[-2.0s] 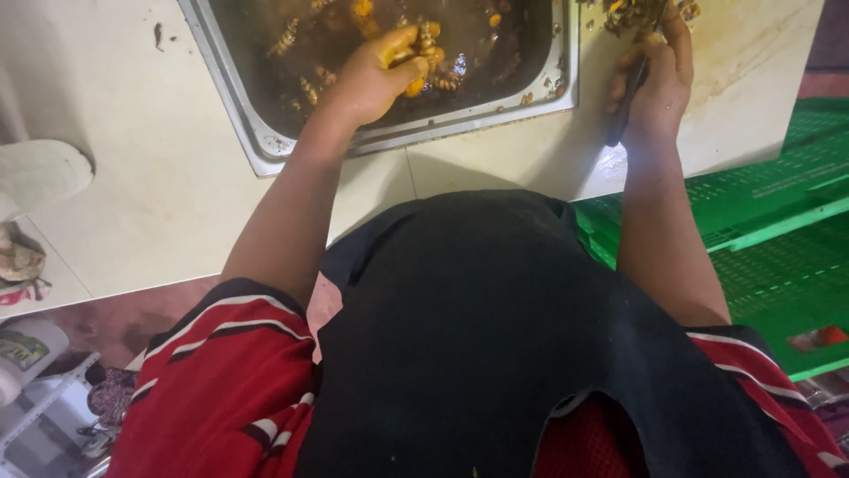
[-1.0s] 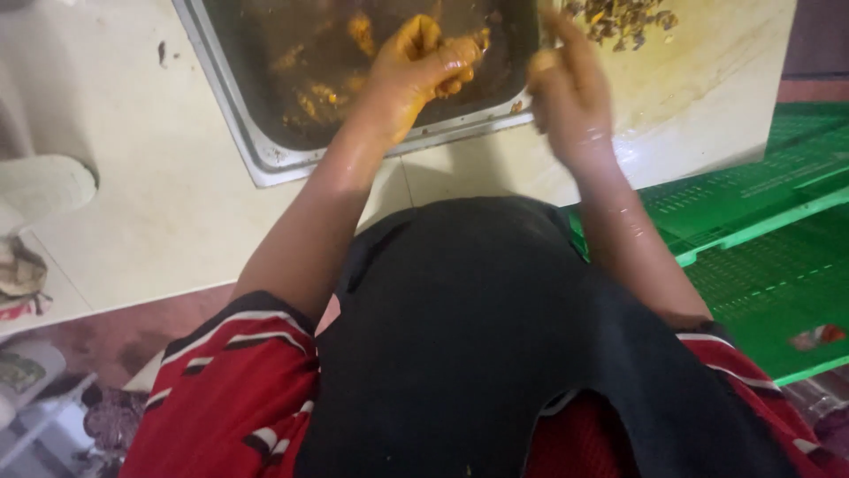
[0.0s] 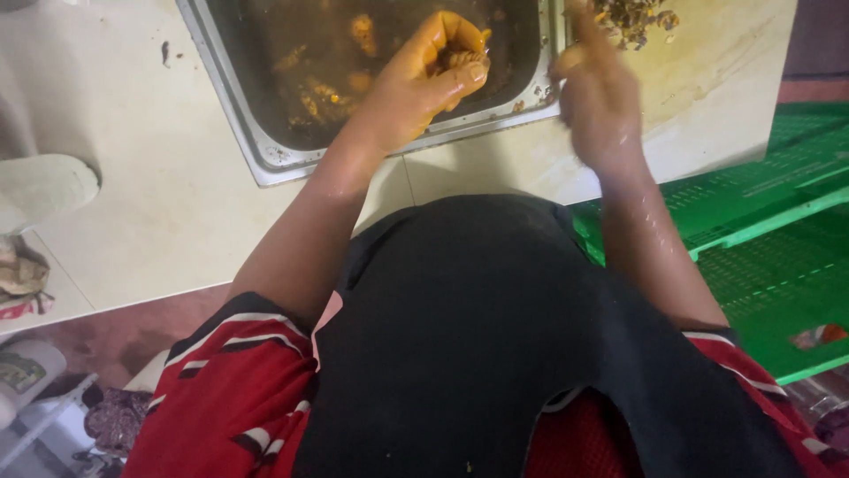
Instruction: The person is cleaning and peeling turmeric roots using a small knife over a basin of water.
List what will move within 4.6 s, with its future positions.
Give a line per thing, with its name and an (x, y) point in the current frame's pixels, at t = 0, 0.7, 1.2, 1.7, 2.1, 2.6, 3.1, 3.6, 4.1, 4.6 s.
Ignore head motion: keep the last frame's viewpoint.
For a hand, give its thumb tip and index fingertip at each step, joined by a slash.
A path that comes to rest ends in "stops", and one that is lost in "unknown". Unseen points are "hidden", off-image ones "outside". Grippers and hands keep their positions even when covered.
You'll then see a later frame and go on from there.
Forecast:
small black-handled knife: (568, 60) (505, 96) (596, 53) (508, 85) (492, 86) (571, 62) (500, 89) (506, 83) (604, 54) (505, 82)
small knobby turmeric root: (471, 56) (472, 55) (451, 45) (461, 37) (471, 42) (460, 41) (476, 30) (480, 41) (478, 46) (492, 48)
left hand: (481, 70)/(477, 51) (491, 70)/(484, 40) (455, 51)/(468, 24) (442, 23)/(444, 17) (453, 17)/(457, 27) (444, 22)/(460, 12) (456, 14)/(463, 4) (462, 31)/(474, 14) (458, 33)/(467, 12) (464, 33)/(478, 39)
right hand: (572, 69)/(583, 6) (507, 106)/(502, 51) (597, 60)/outside (514, 93)/(518, 23) (493, 97)/(493, 37) (570, 62)/outside (507, 98)/(507, 32) (504, 92)/(506, 51) (603, 52)/(622, 19) (508, 93)/(508, 34)

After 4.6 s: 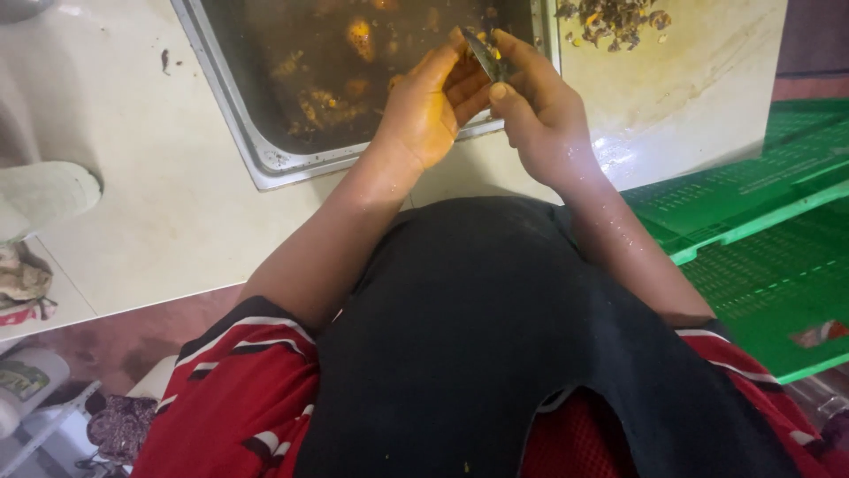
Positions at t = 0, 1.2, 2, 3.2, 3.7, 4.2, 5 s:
small black-handled knife: (500, 82) (526, 77) (502, 90) (615, 74) (622, 67) (625, 66) (619, 80)
left hand: (459, 34)/(472, 40) (465, 44)/(483, 65) (468, 57)/(480, 71) unknown
right hand: (503, 93)/(502, 35) (531, 83)/(530, 27) (507, 102)/(495, 53) (631, 55)/(625, 38) (634, 50)/(618, 42) (643, 43)/(623, 39) (643, 49)/(623, 46)

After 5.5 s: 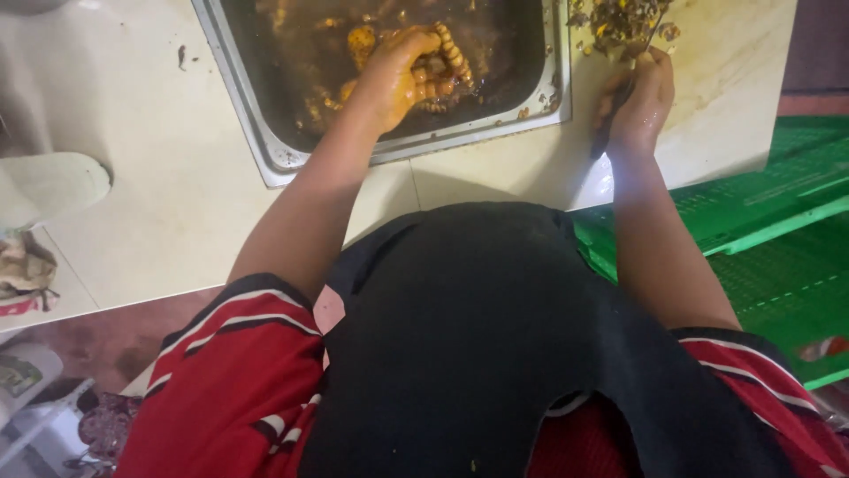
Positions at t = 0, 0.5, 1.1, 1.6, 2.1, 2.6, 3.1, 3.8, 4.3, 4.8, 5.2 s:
small black-handled knife: (627, 85) (620, 89) (499, 87) (506, 101) (508, 108) (574, 74) (590, 66) (546, 82) (527, 83) (497, 71) (496, 72)
handful of ridged turmeric roots: (447, 56) (443, 63) (457, 71) (454, 71) (454, 74) (456, 74) (445, 64) (409, 73) (404, 64) (449, 62) (450, 63)
left hand: (436, 40)/(442, 43) (437, 34)/(452, 39) (454, 40)/(484, 44) (476, 81)/(485, 46) (477, 80)/(490, 48) (447, 54)/(482, 40) (440, 29)/(470, 47) (411, 39)/(408, 55) (409, 21)/(418, 36) (451, 22)/(458, 32) (454, 25)/(465, 32)
right hand: (648, 61)/(625, 55) (644, 60)/(626, 52) (505, 97)/(506, 26) (509, 110)/(493, 45) (510, 119)/(497, 63) (576, 57)/(567, 17) (592, 60)/(616, 15) (550, 89)/(542, 61) (530, 90)/(525, 53) (499, 81)/(500, 22) (499, 82)/(501, 24)

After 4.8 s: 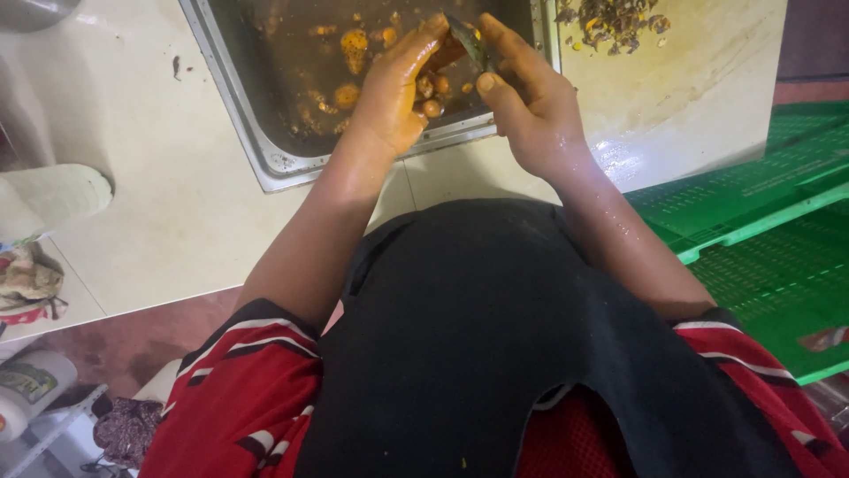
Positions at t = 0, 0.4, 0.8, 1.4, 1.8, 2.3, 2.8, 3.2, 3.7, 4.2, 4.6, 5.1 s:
small black-handled knife: (487, 72) (486, 73) (537, 54) (584, 56) (543, 64) (507, 82) (491, 86) (490, 87) (522, 79) (542, 69) (500, 83) (504, 83)
handful of ridged turmeric roots: (440, 64) (441, 65) (432, 56) (432, 43) (452, 40) (462, 45) (470, 45) (466, 52) (477, 56) (484, 52) (484, 46) (485, 54)
left hand: (441, 24)/(448, 33) (443, 27)/(455, 33) (422, 15)/(442, 37) (427, 31)/(435, 34) (439, 29)/(459, 9) (473, 64)/(476, 20) (474, 71)/(477, 31) (471, 76)/(481, 34) (484, 80)/(481, 25) (482, 66)/(486, 36) (484, 60)/(491, 37) (482, 68)/(486, 50)
right hand: (488, 81)/(489, 22) (489, 82)/(489, 24) (538, 57)/(551, 4) (587, 61)/(598, 8) (546, 69)/(551, 16) (509, 93)/(511, 27) (494, 94)/(492, 27) (490, 94)/(492, 36) (526, 74)/(520, 26) (542, 78)/(556, 11) (502, 92)/(505, 24) (508, 90)/(507, 38)

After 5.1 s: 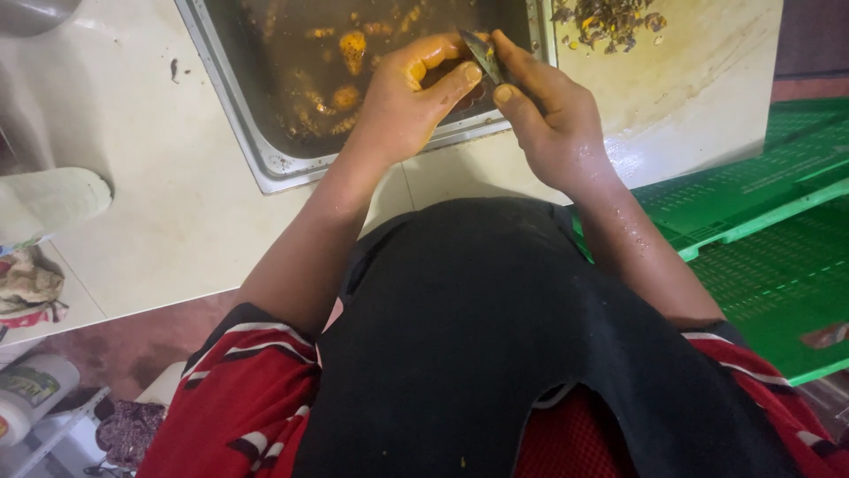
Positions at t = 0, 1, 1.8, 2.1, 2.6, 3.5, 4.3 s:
small black-handled knife: (501, 84) (508, 94) (516, 90) (571, 63) (548, 66) (494, 89) (488, 103)
left hand: (479, 69)/(483, 51) (486, 73)/(487, 35) (482, 81)/(484, 46) (464, 60)/(465, 46) (467, 46)/(487, 21) (460, 46)/(488, 37) (461, 54)/(474, 82)
right hand: (505, 90)/(503, 38) (513, 102)/(518, 27) (517, 98)/(508, 47) (572, 54)/outside (549, 74)/(558, 4) (495, 101)/(502, 29) (490, 113)/(487, 52)

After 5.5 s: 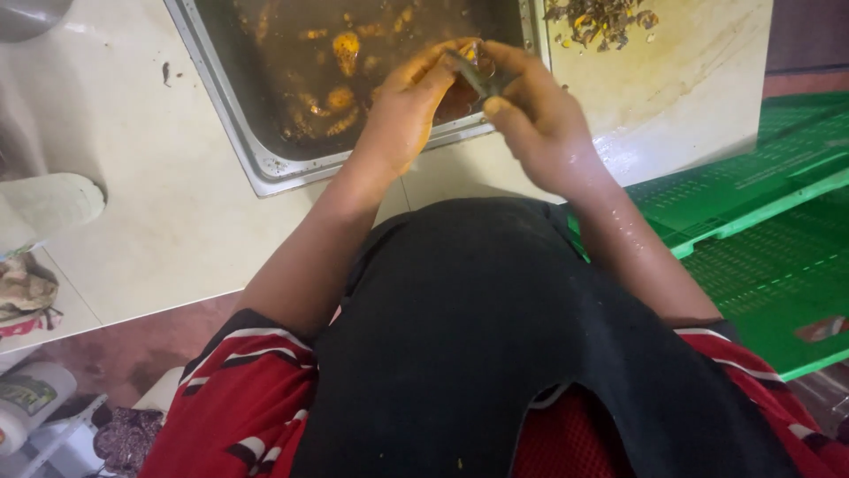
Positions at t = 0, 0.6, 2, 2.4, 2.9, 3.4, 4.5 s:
small black-handled knife: (491, 97) (484, 102) (492, 94) (556, 59) (510, 88) (489, 97) (495, 98)
left hand: (456, 59)/(475, 47) (454, 63)/(473, 49) (471, 73)/(485, 52) (473, 86)/(480, 42) (482, 86)/(485, 46) (473, 88)/(477, 57) (473, 83)/(480, 51)
right hand: (496, 103)/(494, 47) (486, 110)/(481, 61) (494, 103)/(492, 45) (557, 66)/(577, 1) (515, 95)/(518, 31) (490, 107)/(489, 49) (498, 108)/(495, 49)

